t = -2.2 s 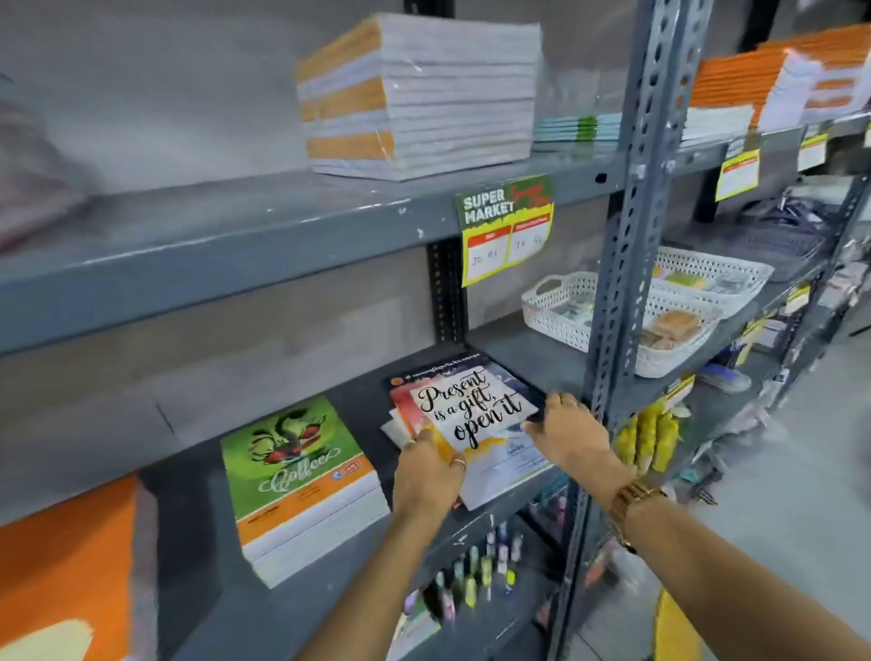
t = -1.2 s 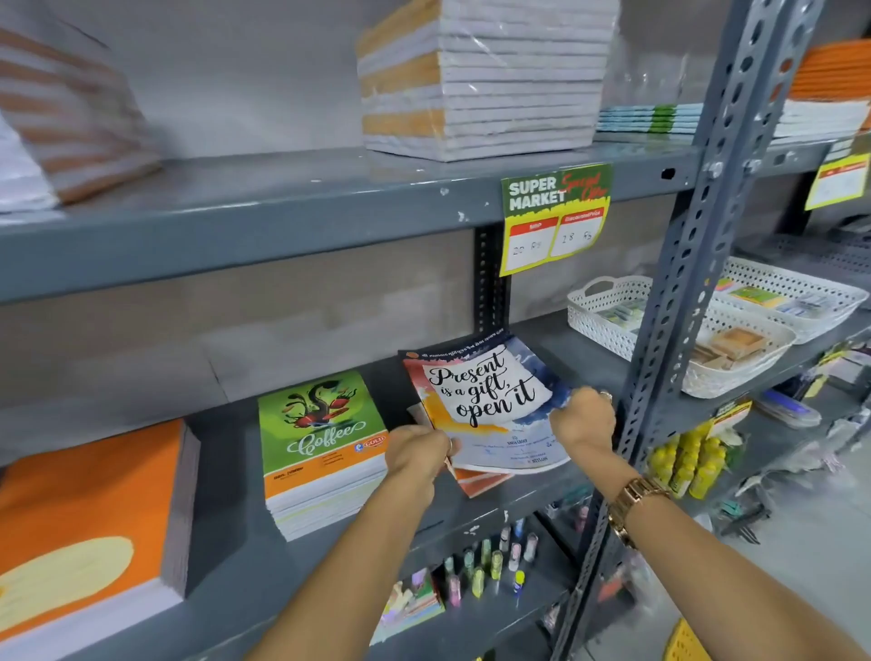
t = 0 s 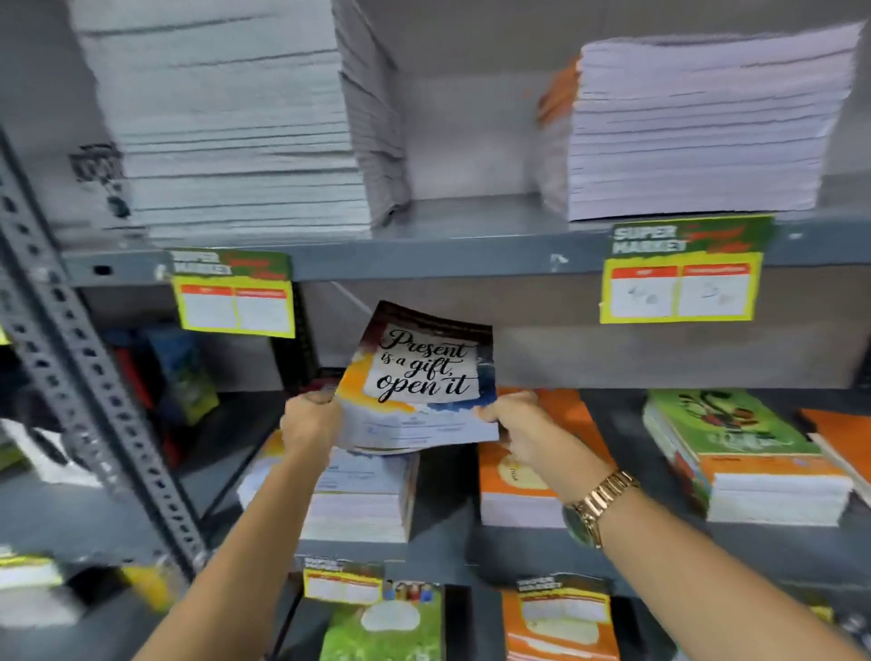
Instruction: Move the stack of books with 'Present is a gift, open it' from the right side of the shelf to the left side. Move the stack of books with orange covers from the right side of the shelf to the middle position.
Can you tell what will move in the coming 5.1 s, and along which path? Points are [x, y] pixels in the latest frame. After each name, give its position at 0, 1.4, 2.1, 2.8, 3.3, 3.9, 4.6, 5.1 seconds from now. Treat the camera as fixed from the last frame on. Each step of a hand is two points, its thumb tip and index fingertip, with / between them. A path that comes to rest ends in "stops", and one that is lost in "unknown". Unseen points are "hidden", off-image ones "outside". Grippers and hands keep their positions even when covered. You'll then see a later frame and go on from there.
'Present is a gift, open it' notebooks: [419, 380] [332, 425] stops
orange notebooks: [847, 439] [847, 439] outside outside [861, 408] [597, 398] [533, 436] [507, 441]
left hand: [331, 408]/[342, 402] [521, 402]/[521, 382] outside outside [847, 449]/outside [578, 441]/[593, 424] [500, 463]/[499, 475] [659, 447]/[659, 439]
right hand: [474, 420]/[482, 407] [650, 410]/[649, 390] outside outside outside [687, 436]/[688, 430] [621, 462]/[637, 447] [814, 460]/[800, 435]

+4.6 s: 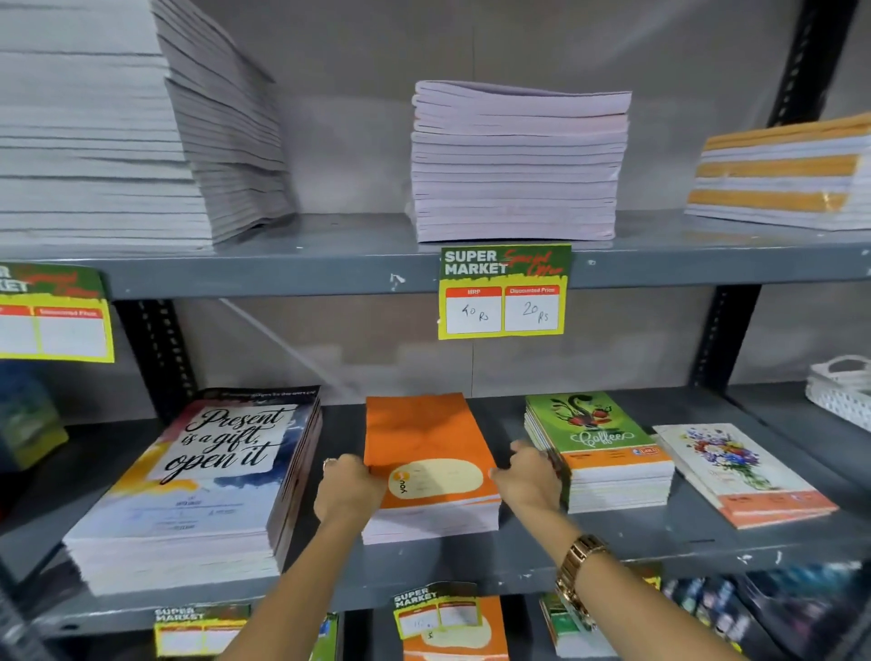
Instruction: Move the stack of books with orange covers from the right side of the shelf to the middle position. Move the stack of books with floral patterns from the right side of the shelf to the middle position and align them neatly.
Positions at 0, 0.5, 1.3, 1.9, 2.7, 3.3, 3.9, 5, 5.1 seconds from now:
orange notebooks: [427, 447] [407, 453] stops
floral notebook: [735, 465] [735, 465] [746, 458] [750, 457] [685, 412] [593, 425] stops
floral notebook: [769, 518] [769, 518] [769, 518] [769, 518] [769, 518] [769, 518] [769, 518] [735, 456] [733, 445]
left hand: [378, 479]/[377, 491] [523, 450]/[525, 442] [744, 508]/[730, 507] [726, 490]/[746, 487] [651, 542]/[647, 511] [580, 552]/[588, 517] [647, 552]/[650, 516] [724, 547]/[714, 504] [716, 553]/[715, 509]
right hand: [494, 466]/[510, 451] [643, 450]/[634, 429] [810, 496]/[842, 510] [810, 491]/[814, 502] [768, 452]/[760, 447] [664, 439]/[664, 453] [744, 457]/[741, 456] [769, 471]/[811, 467] [770, 452]/[802, 442]

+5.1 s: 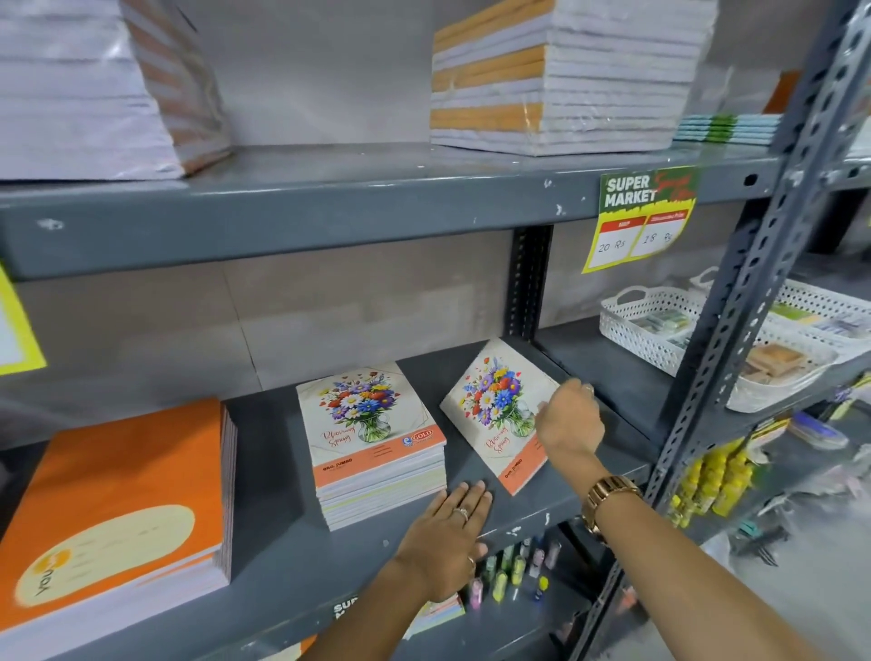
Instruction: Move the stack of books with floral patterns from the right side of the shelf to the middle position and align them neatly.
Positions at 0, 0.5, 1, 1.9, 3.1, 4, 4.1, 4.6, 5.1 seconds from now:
floral notebook: [502, 412] [454, 355] [390, 331] [348, 419] [356, 414] stops
left hand: [484, 536]/[490, 483] [409, 575]/[424, 514] [373, 591]/[385, 526] [273, 508]/[276, 491] [345, 504]/[329, 451] [344, 503]/[329, 454] [342, 495]/[329, 452] [350, 507]/[320, 455] [365, 492]/[330, 447]
right hand: [540, 410]/[569, 393] [513, 355]/[529, 347] [455, 321]/[468, 309] [424, 428]/[421, 431] [448, 400]/[412, 433] [444, 411]/[412, 441] [446, 410]/[413, 427] [440, 410]/[413, 426] [436, 412]/[407, 431]

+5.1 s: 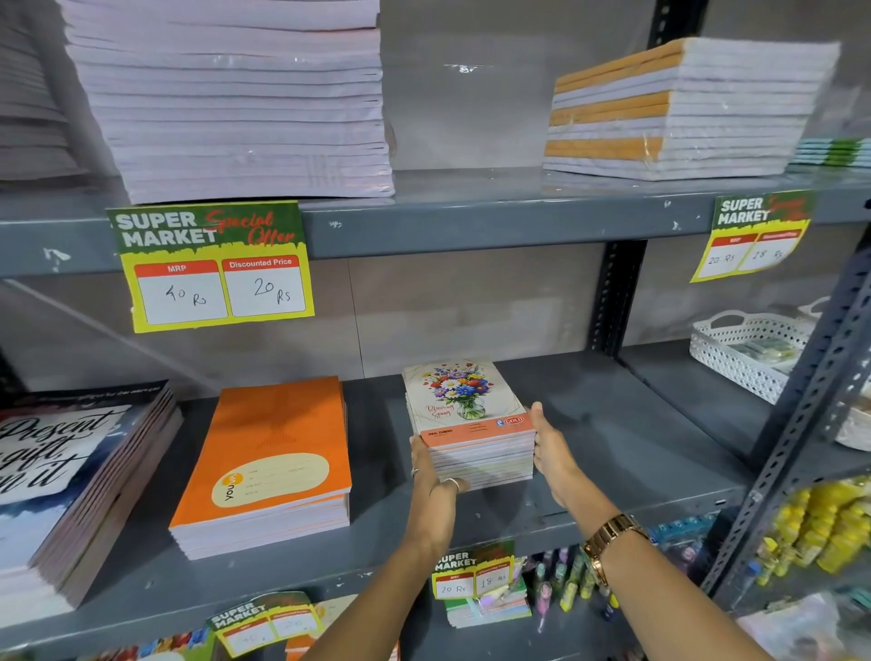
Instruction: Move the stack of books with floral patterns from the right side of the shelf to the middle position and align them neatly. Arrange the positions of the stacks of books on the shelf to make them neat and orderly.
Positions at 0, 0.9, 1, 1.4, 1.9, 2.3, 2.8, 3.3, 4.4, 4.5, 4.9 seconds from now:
left hand: [470, 461]/[440, 422] [435, 454]/[437, 406] [434, 455]/[436, 407] [419, 452]/[390, 396] [299, 497]/[275, 434] [247, 509]/[251, 462] [231, 508]/[245, 461] [221, 508]/[242, 461] [102, 538]/[85, 454] [54, 554]/[39, 470] outside
right hand: [531, 405]/[502, 420] [510, 435]/[489, 404] [514, 437]/[488, 405] [500, 438]/[487, 399] [362, 487]/[368, 463] [291, 506]/[304, 454] [289, 504]/[304, 456] [295, 504]/[299, 459] [193, 512]/[193, 437] [155, 524]/[155, 444] outside/[17, 491]

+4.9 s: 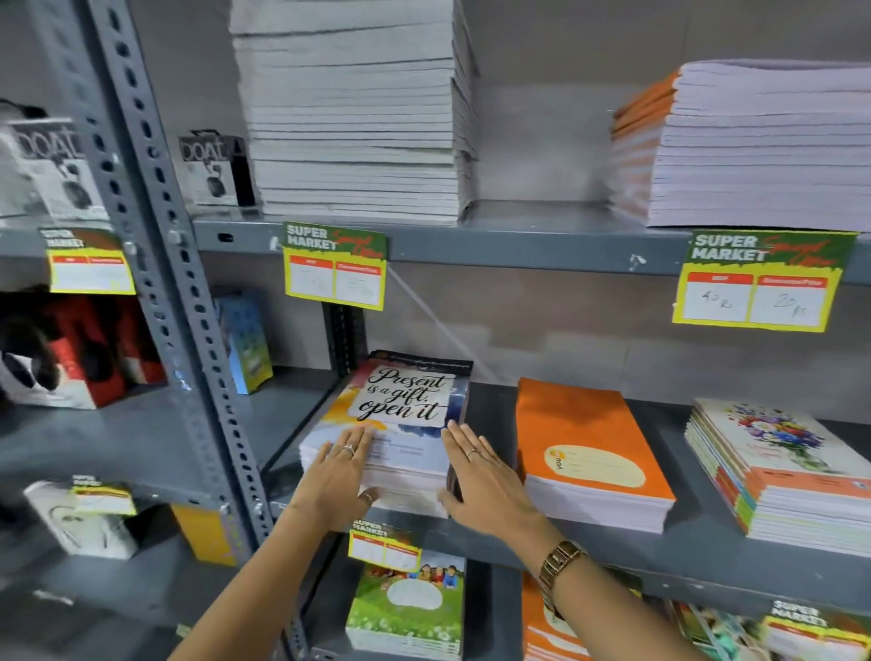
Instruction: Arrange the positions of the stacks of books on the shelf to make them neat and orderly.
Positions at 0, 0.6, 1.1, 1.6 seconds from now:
left hand: [382, 480]/[369, 420] [361, 450]/[359, 426] [359, 449]/[364, 428] [354, 452]/[361, 428]
right hand: [435, 480]/[443, 418] [414, 457]/[409, 424] stops

